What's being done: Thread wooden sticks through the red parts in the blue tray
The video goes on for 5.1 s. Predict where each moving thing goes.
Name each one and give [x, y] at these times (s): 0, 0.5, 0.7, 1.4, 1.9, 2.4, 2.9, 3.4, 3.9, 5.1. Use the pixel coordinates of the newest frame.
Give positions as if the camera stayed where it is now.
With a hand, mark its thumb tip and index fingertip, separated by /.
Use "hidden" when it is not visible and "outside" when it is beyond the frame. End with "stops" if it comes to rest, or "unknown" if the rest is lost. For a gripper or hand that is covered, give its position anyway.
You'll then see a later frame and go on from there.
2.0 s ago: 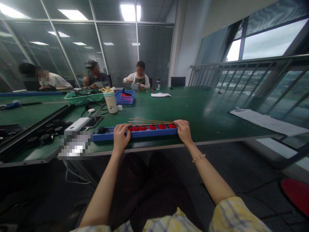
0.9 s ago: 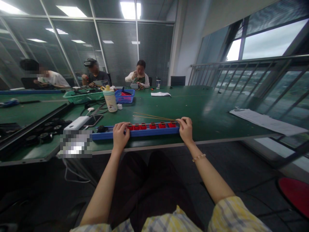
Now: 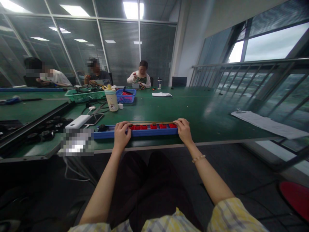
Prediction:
thin wooden stick: [156, 122] [157, 122] [157, 122] [156, 121] [157, 122] [158, 121] [160, 113] [161, 114] [157, 122] [156, 121]
right hand: [177, 124]/[172, 122] [177, 124]/[173, 122] [177, 124]/[173, 121] [177, 124]/[173, 122] [176, 124]/[172, 122] [176, 123]/[173, 120] [183, 122]/[180, 118] [180, 122]/[178, 121] [176, 124]/[173, 123] [178, 122]/[175, 120]

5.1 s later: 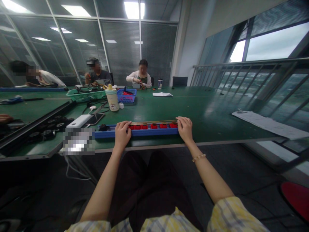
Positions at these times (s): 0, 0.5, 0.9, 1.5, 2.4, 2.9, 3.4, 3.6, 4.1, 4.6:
thin wooden stick: [156, 121] [157, 121] [158, 121] [156, 121] [156, 121] [157, 121] [157, 122] [158, 121] [173, 114] [174, 118]
right hand: [179, 122]/[175, 119] [187, 120]/[185, 119] [186, 120]/[184, 121] [185, 120]/[182, 121] [184, 120]/[184, 119] [188, 120]/[189, 120] [186, 119]/[187, 119] [187, 119]/[186, 118] [197, 121]/[195, 121] [190, 121]/[189, 121]

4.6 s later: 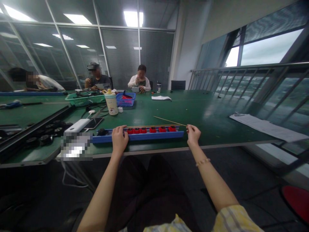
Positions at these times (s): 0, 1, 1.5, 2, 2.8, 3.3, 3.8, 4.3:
thin wooden stick: [173, 122] [172, 125] [176, 126] [176, 127] [183, 129] stops
right hand: [189, 125]/[188, 125] [184, 131]/[183, 131] [190, 133]/[189, 132] [191, 134]/[188, 132] [192, 133]/[191, 133] [186, 131]/[180, 124] [185, 132]/[178, 128] [186, 131]/[179, 127]

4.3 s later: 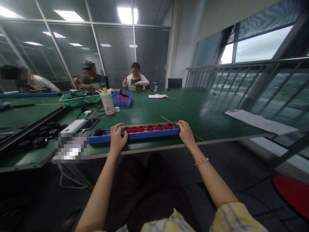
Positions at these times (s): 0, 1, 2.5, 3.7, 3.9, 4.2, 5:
right hand: [182, 128]/[176, 124] [183, 126]/[180, 125] [181, 128]/[181, 129] [182, 130]/[183, 131] [183, 130]/[185, 131] [185, 130]/[185, 128] [185, 130]/[186, 128]

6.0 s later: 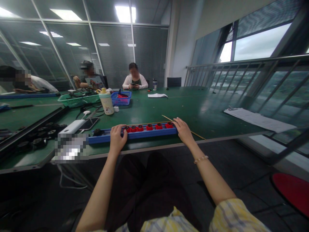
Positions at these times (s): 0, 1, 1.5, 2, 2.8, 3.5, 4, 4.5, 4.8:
thin wooden stick: [149, 123] [166, 112] [175, 119] [177, 123] [181, 126] [184, 126] stops
right hand: [180, 128]/[172, 122] [183, 125]/[179, 120] [185, 126]/[186, 125] [188, 127]/[188, 128] [196, 131]/[193, 132] [194, 131]/[195, 131] stops

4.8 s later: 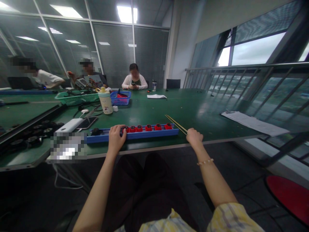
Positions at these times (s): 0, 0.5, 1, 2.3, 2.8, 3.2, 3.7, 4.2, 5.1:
thin wooden stick: [182, 130] [181, 130] [181, 127] [149, 123] [148, 124] stops
thin wooden stick: [183, 128] [183, 129] [183, 127] [152, 120] [152, 121] [151, 121] [153, 117] [152, 119] [150, 121]
right hand: [191, 134]/[192, 133] [190, 134]/[189, 134] [191, 133]/[191, 132] [173, 124]/[169, 124] [172, 125]/[168, 125] [172, 125]/[168, 124] [172, 123]/[169, 124] [172, 124]/[169, 124] [170, 124]/[166, 124]

